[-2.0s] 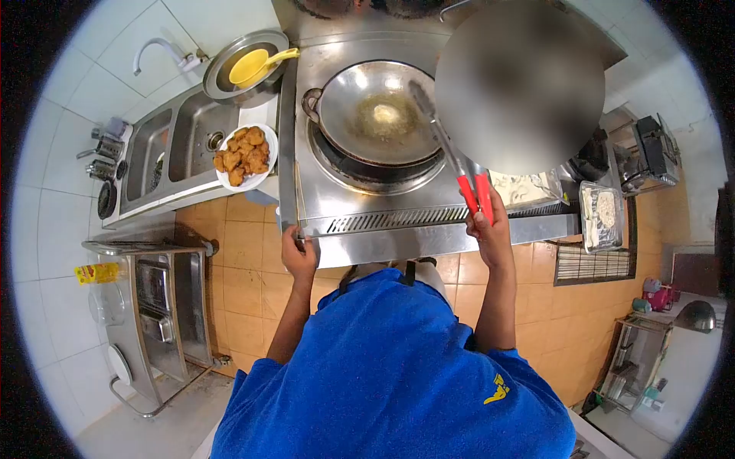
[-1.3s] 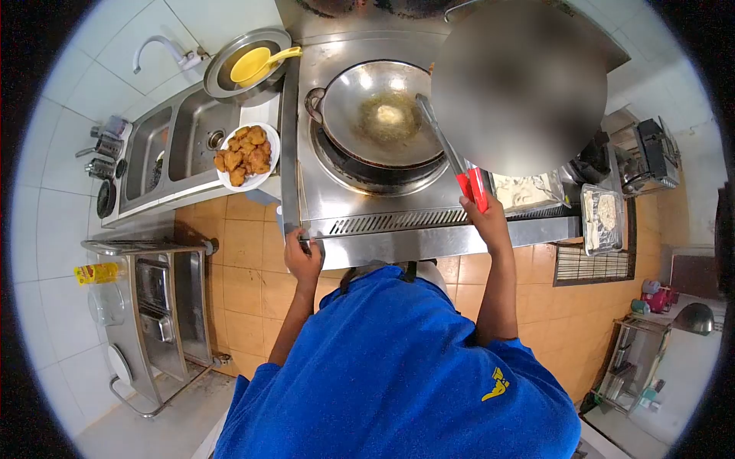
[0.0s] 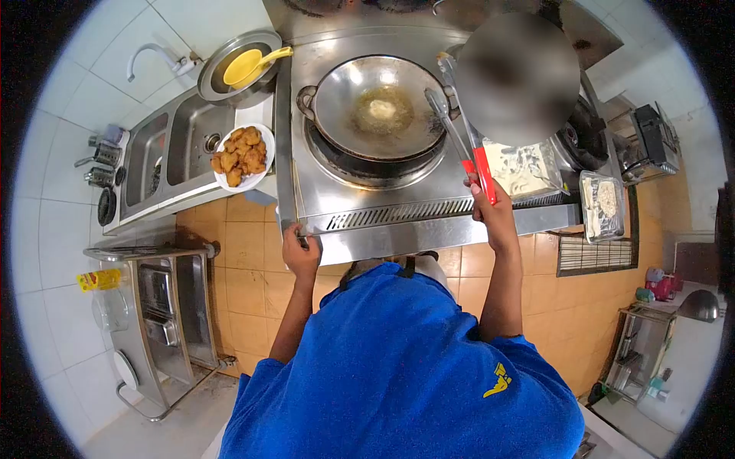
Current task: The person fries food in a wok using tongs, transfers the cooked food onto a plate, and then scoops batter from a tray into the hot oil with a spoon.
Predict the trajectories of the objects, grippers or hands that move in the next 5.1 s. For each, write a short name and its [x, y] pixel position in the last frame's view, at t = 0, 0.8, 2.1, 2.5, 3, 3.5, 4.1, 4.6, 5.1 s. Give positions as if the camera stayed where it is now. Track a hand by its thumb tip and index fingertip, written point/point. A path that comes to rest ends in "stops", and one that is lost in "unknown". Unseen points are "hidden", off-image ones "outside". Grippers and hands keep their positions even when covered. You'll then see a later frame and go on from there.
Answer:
metal tongs with red handles: [465, 135] [462, 143] [439, 144] [440, 143] [444, 141] [463, 135] [485, 130] [469, 121] [460, 112]
right hand: [473, 186]/[470, 180] [471, 193]/[466, 187] [458, 189]/[454, 187] [459, 187]/[454, 182] [462, 190]/[457, 188] [482, 188]/[476, 179] [507, 181]/[497, 176] [494, 172]/[485, 167] [491, 159]/[478, 160]

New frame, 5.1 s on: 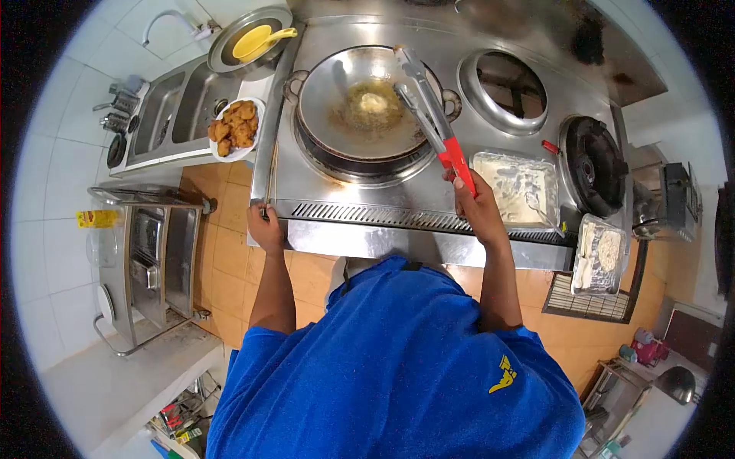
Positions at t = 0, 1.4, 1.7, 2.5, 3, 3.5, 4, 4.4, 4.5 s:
metal tongs with red handles: [434, 120] [446, 127] [456, 131] [472, 133] [481, 129] [467, 123] [458, 146] [454, 130] [454, 117]
right hand: [456, 180]/[446, 178] [474, 171]/[460, 178] [484, 179]/[469, 180] [496, 183]/[480, 181] [502, 181]/[484, 178] [492, 179]/[473, 176] [465, 200]/[451, 188] [449, 205]/[451, 179] [440, 201]/[459, 169]

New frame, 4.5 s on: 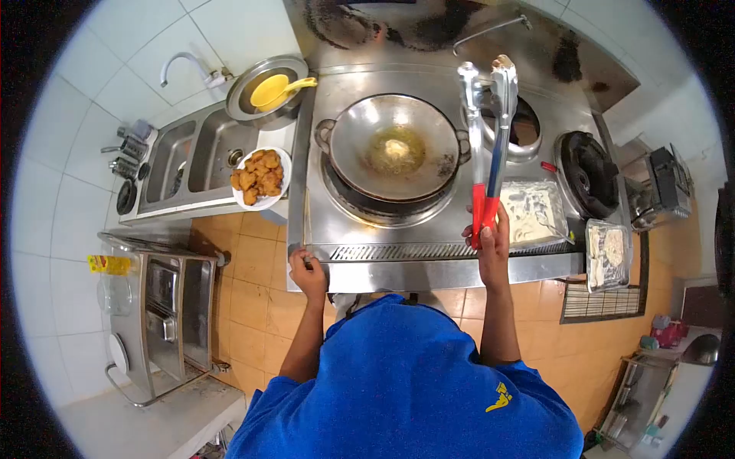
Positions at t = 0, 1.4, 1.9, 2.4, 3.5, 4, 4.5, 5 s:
metal tongs with red handles: [487, 155] [432, 115] [441, 143] [416, 153] [414, 155] [438, 157] stops
right hand: [486, 225]/[493, 198] [460, 174]/[455, 165] [473, 190]/[460, 192] [451, 195]/[448, 190] [461, 193]/[447, 193] [479, 187]/[467, 196] [474, 186]/[465, 196] [473, 186]/[465, 195]

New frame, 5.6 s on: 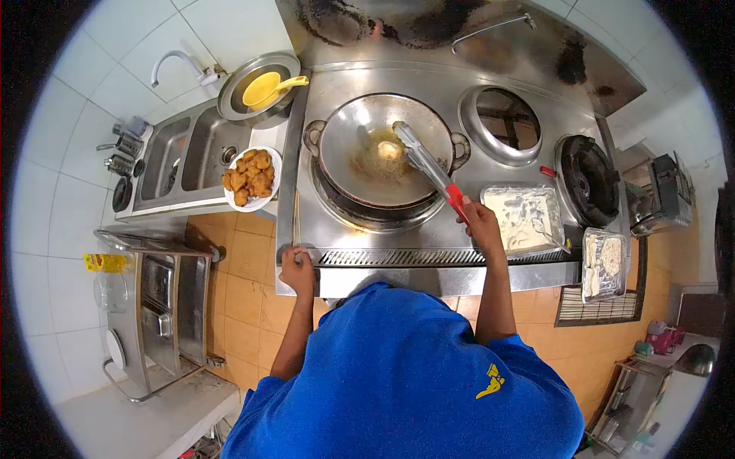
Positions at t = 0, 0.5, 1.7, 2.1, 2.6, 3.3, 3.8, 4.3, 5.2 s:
metal tongs with red handles: [432, 170] [434, 174] [423, 164] [421, 162] [424, 159] [436, 176] [418, 158] [398, 143] [402, 153]
battered fritter piece: [388, 150] [388, 150] [388, 151] [388, 150] [390, 150] [393, 150] [381, 146] [365, 140] [381, 157]
left hand: [303, 252]/[301, 250] [316, 243]/[314, 242] [322, 249]/[323, 245] [323, 249]/[323, 245] [322, 248]/[322, 244] [327, 249]/[326, 247] [325, 249]/[325, 247] [324, 248]/[323, 246] [309, 251]/[311, 248]
right hand: [466, 199]/[459, 211] [467, 203]/[462, 222] [458, 188]/[452, 205] [456, 186]/[453, 205] [463, 182]/[457, 197] [470, 193]/[476, 223] [448, 171]/[460, 202] [431, 161]/[438, 185] [434, 174]/[441, 192]

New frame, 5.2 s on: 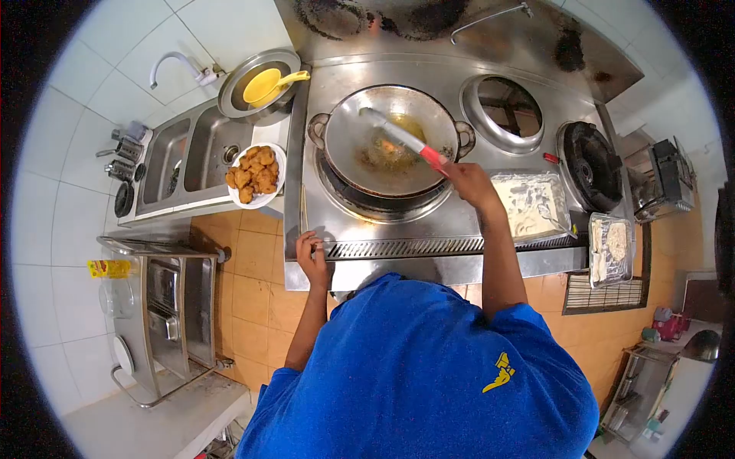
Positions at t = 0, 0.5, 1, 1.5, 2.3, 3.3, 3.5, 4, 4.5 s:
metal tongs with red handles: [409, 141] [419, 147] [418, 146] [461, 142] [409, 146] [438, 168] [435, 166] [428, 158] [429, 151]
right hand: [442, 161]/[448, 180] [451, 164]/[462, 190] [450, 162]/[462, 185] [498, 178]/[492, 197] [443, 167]/[451, 183] [459, 196]/[470, 177] [459, 195]/[466, 183] [453, 181]/[459, 175] [456, 168]/[460, 184]

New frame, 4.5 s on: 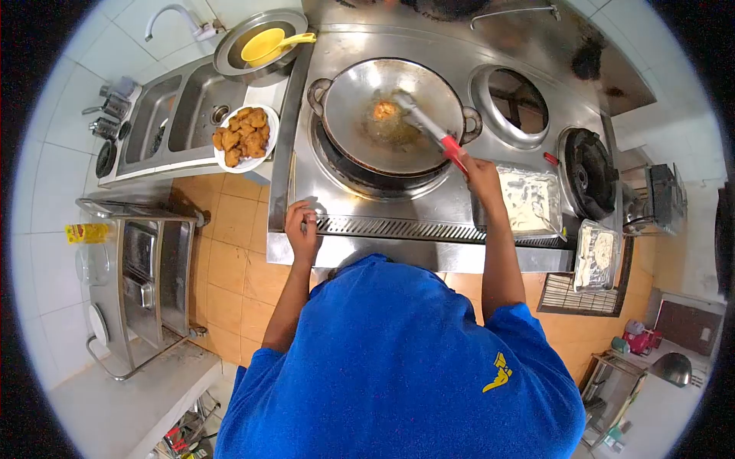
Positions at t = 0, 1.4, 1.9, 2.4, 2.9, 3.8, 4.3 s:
metal tongs with red handles: [434, 132] [459, 134] [446, 149] [434, 135] [425, 123] stops
right hand: [461, 154]/[462, 170] [485, 175]/[483, 180] [488, 164]/[485, 167] [471, 145]/[469, 148] [466, 137]/[463, 141] [471, 135]/[469, 141] [465, 136]/[464, 141]

